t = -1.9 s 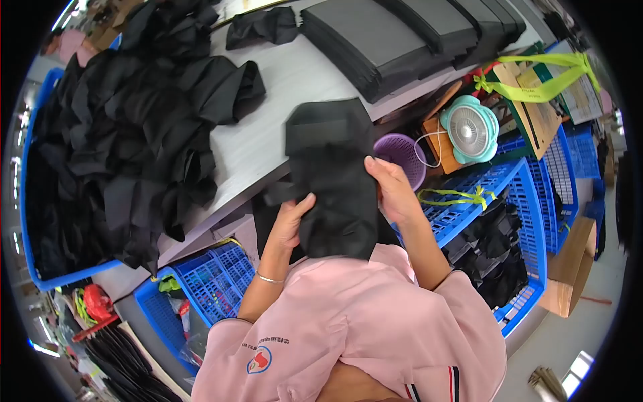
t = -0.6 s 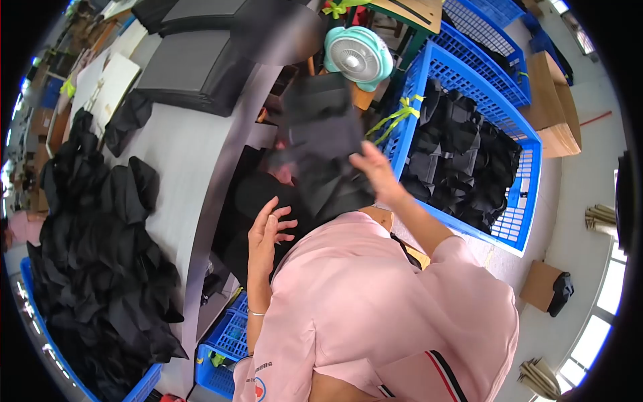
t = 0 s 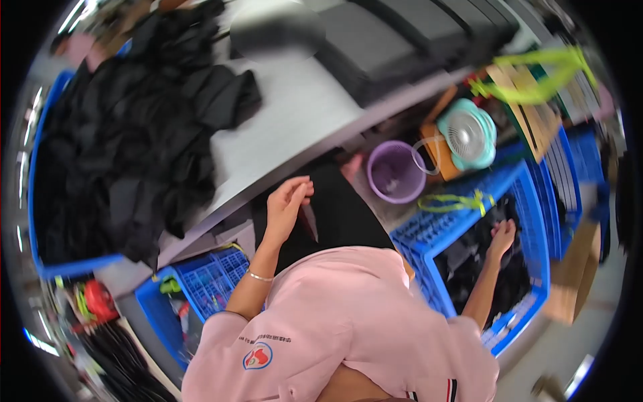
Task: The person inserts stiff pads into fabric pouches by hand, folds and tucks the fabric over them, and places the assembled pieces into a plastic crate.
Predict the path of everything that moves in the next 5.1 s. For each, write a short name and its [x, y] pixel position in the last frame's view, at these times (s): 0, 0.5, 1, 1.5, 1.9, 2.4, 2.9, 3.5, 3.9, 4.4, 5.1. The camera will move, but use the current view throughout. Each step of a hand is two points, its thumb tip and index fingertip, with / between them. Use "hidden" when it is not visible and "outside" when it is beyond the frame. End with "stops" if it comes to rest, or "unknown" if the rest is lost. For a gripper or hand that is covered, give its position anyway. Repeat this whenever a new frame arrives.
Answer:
black fabric pouch: [227, 97] [229, 90] [256, 110] [308, 147] [324, 180] [324, 124] [288, 146] [249, 162] [312, 163] [326, 217] [257, 183]
left hand: [304, 185]/[308, 178] [244, 109]/[241, 110] [260, 134]/[268, 130] [355, 210]/[360, 202] [299, 166]/[288, 142] [366, 229]/[340, 178] [257, 136]/[267, 141] [208, 119]/[218, 126] [296, 166]/[297, 166] [295, 193]/[318, 187] [282, 184]/[276, 160]
right hand: [503, 220]/[507, 217] [304, 174]/[296, 161] [283, 157]/[275, 147] [298, 168]/[300, 161] [304, 182]/[304, 175] [300, 124]/[303, 114] [273, 151]/[266, 143] [342, 195]/[333, 187] [322, 163]/[319, 147] [305, 152]/[304, 169] [319, 161]/[313, 161]

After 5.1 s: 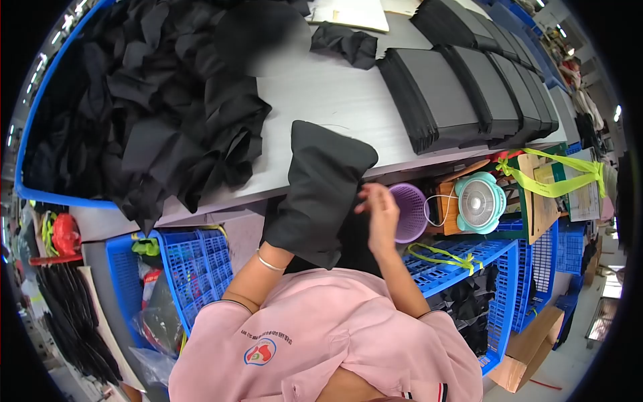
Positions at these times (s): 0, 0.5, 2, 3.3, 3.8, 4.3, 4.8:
black fabric pouch: [320, 191] [313, 202] [309, 188] [355, 116] [365, 108] [347, 103] [320, 112]
left hand: [342, 200]/[346, 176] [329, 190]/[334, 170] [314, 202]/[319, 185] [332, 189]/[329, 173] [308, 140]/[298, 133] [282, 146]/[271, 119] [305, 163]/[283, 145]
right hand: [374, 189]/[365, 186] [373, 189]/[368, 190] [378, 221]/[386, 213] [329, 178]/[333, 162] [369, 145]/[377, 146] [376, 142]/[381, 130] [432, 105]/[440, 103]

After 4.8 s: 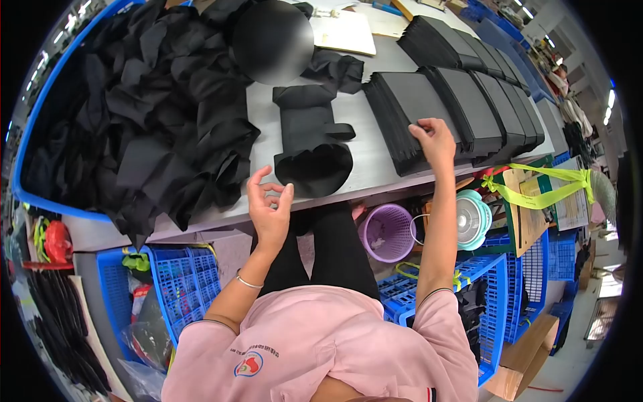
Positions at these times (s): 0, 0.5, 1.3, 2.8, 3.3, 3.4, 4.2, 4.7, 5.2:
black fabric pouch: [309, 139] [309, 139] [309, 139] [341, 166] [336, 170] [334, 169] [322, 152] [325, 154] [335, 177]
stiff dark gray pad: [420, 106] [319, 178] [333, 228] hidden hidden hidden hidden hidden hidden
left hand: [290, 186]/[269, 169] [307, 218]/[342, 186] [335, 229]/[334, 210] [328, 215]/[324, 177] [325, 221]/[336, 187] [327, 222]/[336, 187] [298, 207]/[305, 195] [326, 218]/[333, 216] [314, 246]/[324, 237]
right hand: [414, 127]/[423, 125] [330, 242]/[334, 239] [352, 258]/[353, 240] [362, 184]/[352, 173] [361, 185]/[350, 179] [359, 187]/[347, 180] [319, 188]/[319, 179] [315, 212]/[313, 198] [317, 218]/[329, 218]

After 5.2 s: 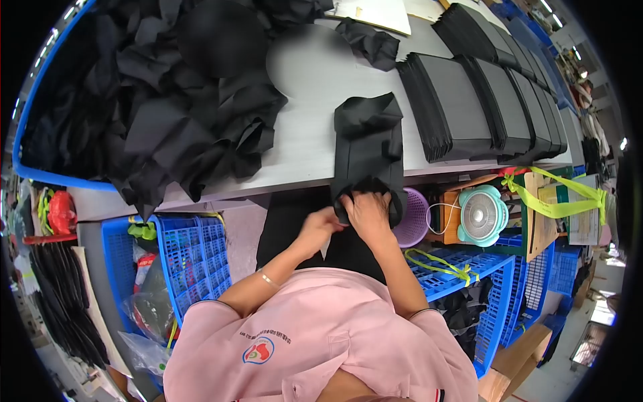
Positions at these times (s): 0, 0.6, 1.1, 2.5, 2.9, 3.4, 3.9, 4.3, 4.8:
black fabric pouch: [369, 156] [366, 173] [360, 180] hidden hidden hidden hidden hidden hidden
black fabric pouch: [368, 43] [368, 43] [368, 43] [368, 43] [364, 49] [349, 129] [361, 157] [379, 190] [376, 230]
left hand: [334, 226]/[345, 218] [373, 167]/[377, 130] [365, 133]/[339, 113] [342, 69]/[346, 59] [353, 57]/[343, 39] [342, 168]/[329, 142] [398, 220]/[396, 213] [395, 255]/[398, 247] [369, 183]/[371, 173]
right hand: [342, 197]/[353, 198] [374, 226]/[388, 205] [388, 224]/[389, 215] [402, 253]/[409, 240] [394, 226]/[398, 213] [362, 196]/[362, 183] [351, 182]/[353, 170] [397, 150]/[372, 142] [387, 213]/[380, 187]

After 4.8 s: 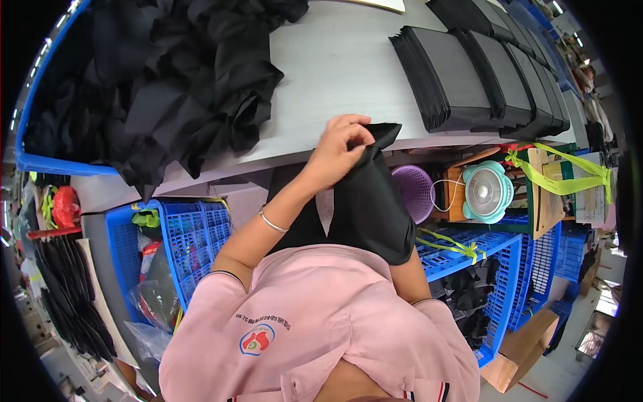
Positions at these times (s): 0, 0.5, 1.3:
black fabric pouch: [376, 196] [392, 171] [409, 145]
left hand: [366, 148]/[367, 138] [404, 311]/[438, 319] [383, 190]/[389, 181]
right hand: [385, 175]/[377, 150] [386, 186]/[384, 163] [418, 125]/[411, 115]

